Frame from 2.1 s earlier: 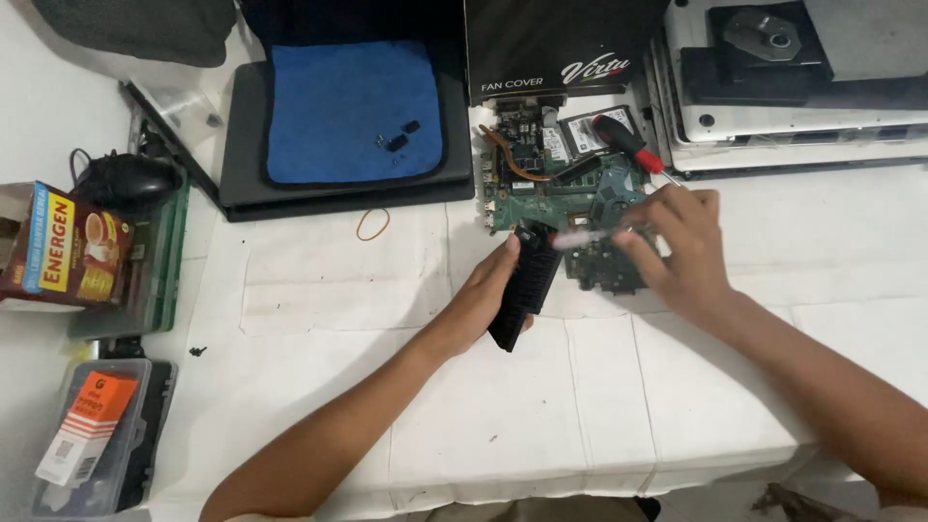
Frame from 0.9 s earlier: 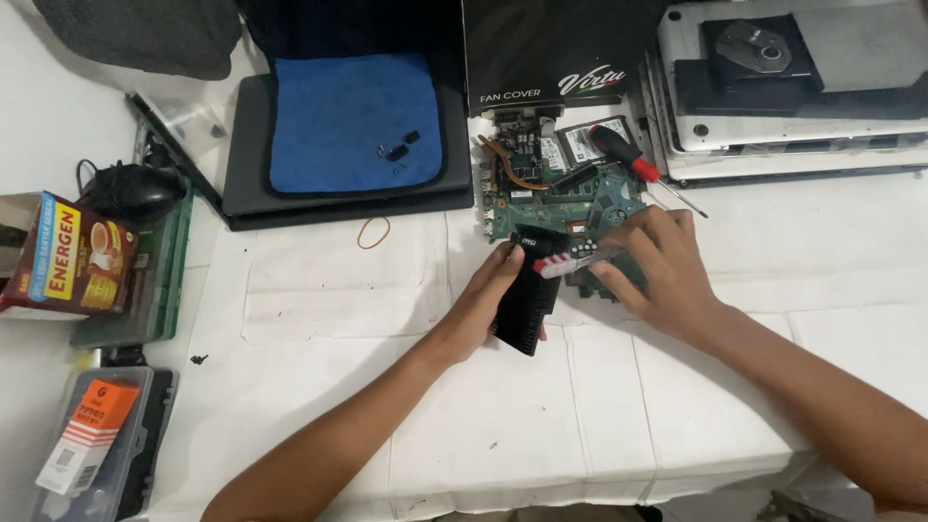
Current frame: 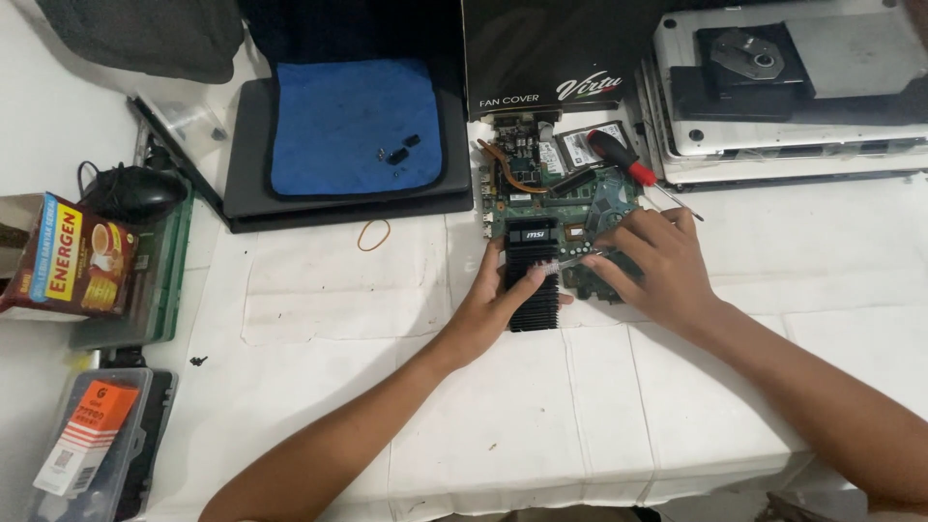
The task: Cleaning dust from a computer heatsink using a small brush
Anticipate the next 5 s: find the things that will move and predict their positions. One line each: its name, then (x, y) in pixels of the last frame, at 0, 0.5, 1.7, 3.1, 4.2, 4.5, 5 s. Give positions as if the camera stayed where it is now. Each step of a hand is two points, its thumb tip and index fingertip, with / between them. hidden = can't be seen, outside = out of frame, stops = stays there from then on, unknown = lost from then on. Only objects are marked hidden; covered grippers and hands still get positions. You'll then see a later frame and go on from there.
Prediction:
clear toothbrush with red bristles: (600, 257) (616, 245) (635, 235) (604, 266) (595, 284) (581, 303) (620, 251)
left hand: (543, 271)/(536, 236) (538, 259)/(545, 232) (520, 256)/(537, 231) (525, 260)/(542, 240) (523, 256)/(551, 237) (510, 257)/(538, 234) (527, 263)/(563, 289)
right hand: (586, 256)/(600, 248) (605, 249)/(620, 239) (612, 241)/(639, 223) (579, 280)/(606, 257) (569, 299)/(599, 269) (554, 328)/(578, 297) (599, 256)/(628, 236)

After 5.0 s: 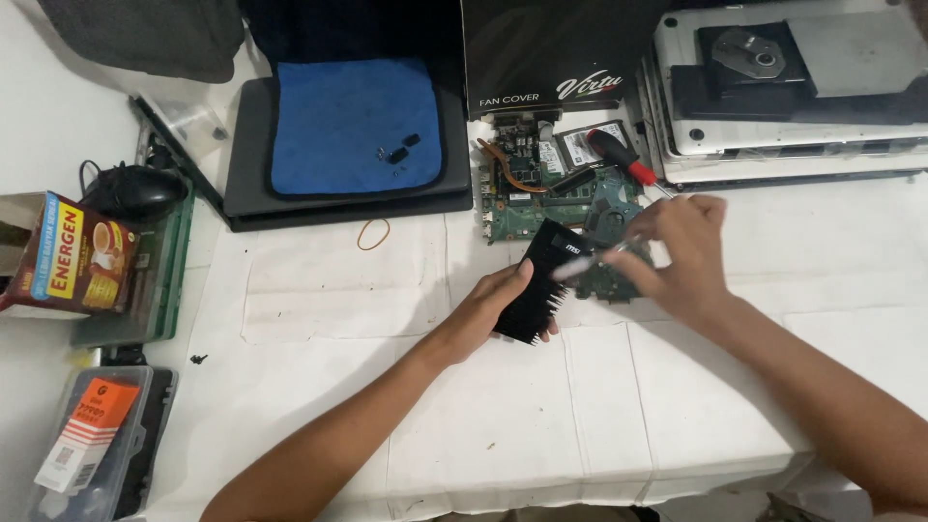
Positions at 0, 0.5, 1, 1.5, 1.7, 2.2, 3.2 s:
clear toothbrush with red bristles: (621, 251) (623, 247) (577, 314) (606, 283) (605, 277) (609, 272) (572, 309)
left hand: (526, 263)/(563, 289) (518, 261)/(550, 284) (534, 263)/(567, 260) (550, 285)/(566, 258) (546, 277)/(564, 254) (533, 267)/(564, 260) (525, 256)/(549, 248)
right hand: (599, 257)/(629, 236) (601, 254)/(631, 229) (551, 340)/(574, 305) (589, 295)/(610, 266) (585, 290)/(608, 261) (599, 288)/(610, 253) (569, 313)/(570, 306)

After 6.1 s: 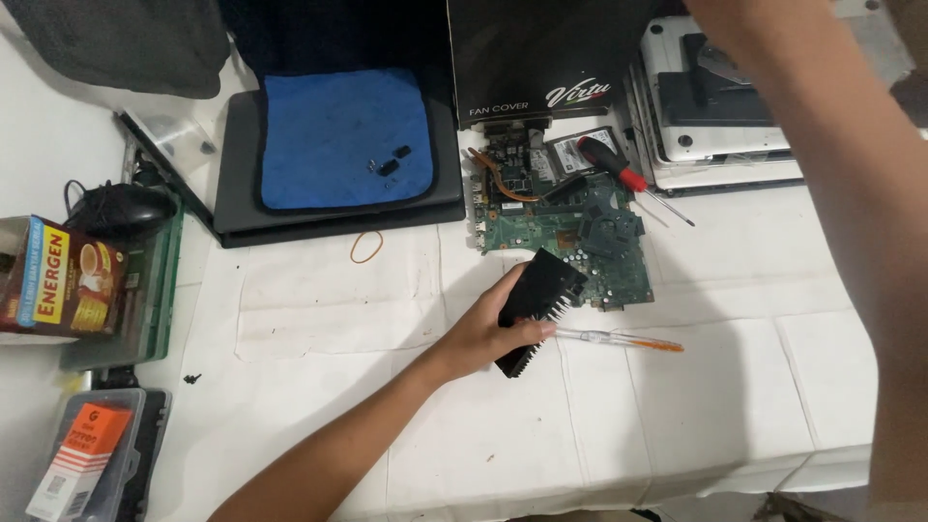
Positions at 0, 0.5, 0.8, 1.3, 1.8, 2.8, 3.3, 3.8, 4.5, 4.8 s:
black finned heatsink: (538, 309) (521, 299) (525, 304) (516, 302) (521, 307) (524, 306) (528, 307) (529, 308) stops
clear toothbrush with red bristles: (603, 338) (587, 311) (585, 305) (578, 319) (582, 315) (568, 339) (609, 271) (600, 288) (595, 295) (616, 270)
left hand: (541, 340)/(542, 284) (537, 302)/(544, 258) (503, 282)/(540, 254) (513, 275)/(534, 255) (525, 277)/(544, 266) (525, 276)/(549, 265) (529, 276)/(550, 267) (533, 277)/(554, 270) (540, 277)/(554, 257) (549, 283)/(549, 246)

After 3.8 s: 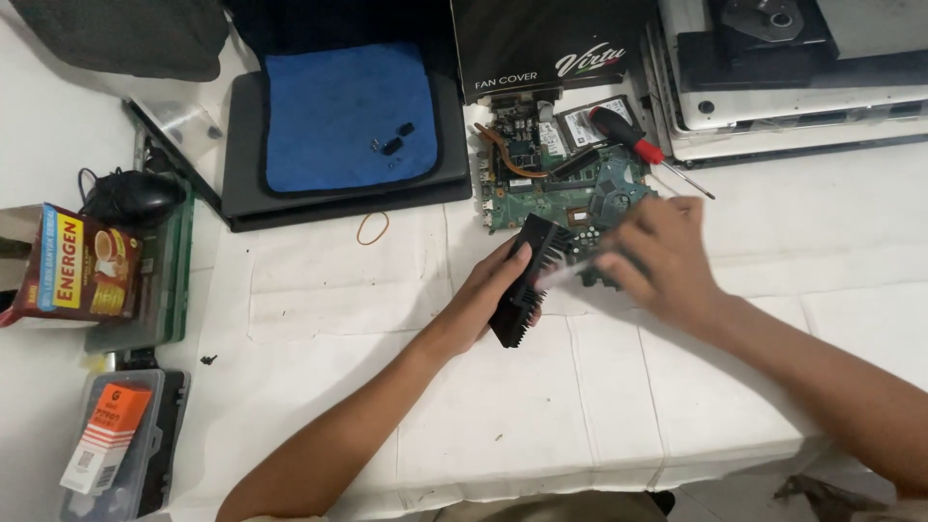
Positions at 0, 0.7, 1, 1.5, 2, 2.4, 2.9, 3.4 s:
clear toothbrush with red bristles: (602, 257) (597, 264) (618, 238) (570, 306) (593, 265) (588, 273) (582, 276) (636, 218)
left hand: (530, 246)/(553, 240) (535, 245)/(552, 225) (541, 250)/(546, 214) (528, 240)/(534, 208) (508, 235)/(520, 211) (516, 236)/(526, 207) (536, 231)/(538, 202) (535, 246)/(546, 212)
right hand: (593, 267)/(605, 251) (589, 271)/(602, 255) (599, 252)/(610, 240) (562, 312)/(575, 285) (577, 287)/(590, 263) (576, 289)/(589, 264) (577, 280)/(597, 256) (616, 231)/(632, 218)

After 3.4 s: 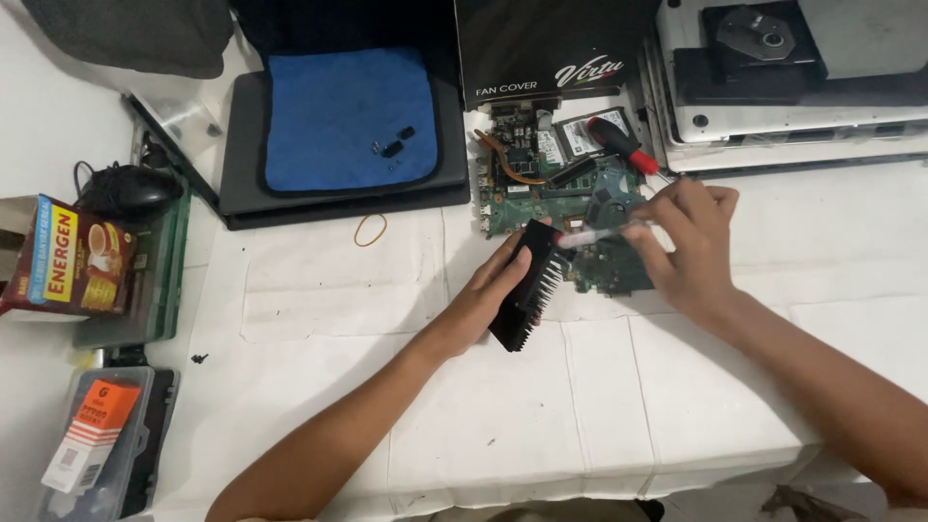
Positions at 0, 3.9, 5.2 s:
clear toothbrush with red bristles: (629, 229) (609, 273) (616, 219)
left hand: (531, 254)/(542, 221) (535, 277)/(512, 215) (545, 307)/(521, 226)
right hand: (610, 241)/(625, 229) (719, 467)/(712, 429) (606, 233)/(616, 230)

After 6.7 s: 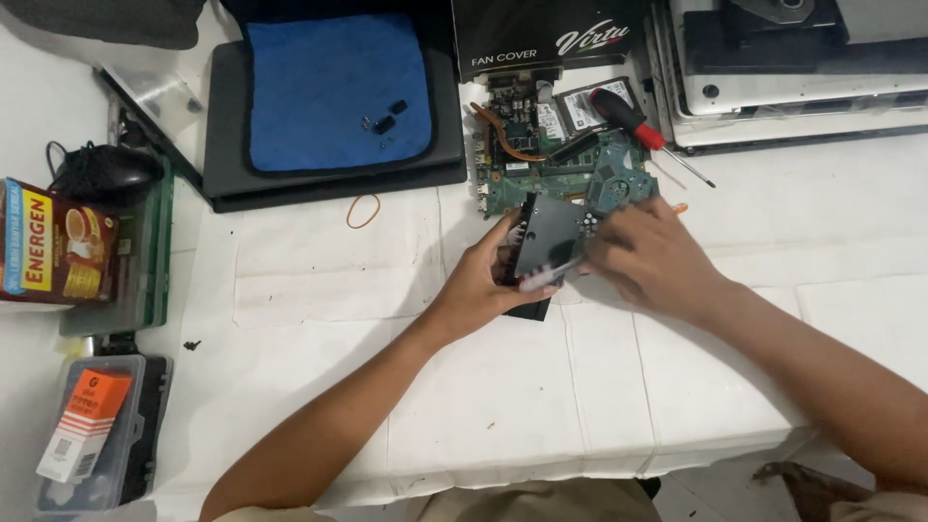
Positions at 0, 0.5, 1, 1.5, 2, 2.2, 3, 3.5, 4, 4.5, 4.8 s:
clear toothbrush with red bristles: (592, 254) (602, 210) (574, 255) (602, 214) (598, 213) (598, 214) (595, 217) (595, 218) (593, 221) (593, 231) (601, 234)
right hand: (587, 256)/(599, 250) (617, 226)/(608, 219) (597, 249)/(592, 245) (613, 225)/(615, 212) (609, 225)/(609, 215) (608, 223)/(610, 215) (606, 224)/(607, 221) (604, 225)/(606, 223) (604, 227)/(604, 224) (599, 236)/(600, 227) (594, 236)/(598, 224)

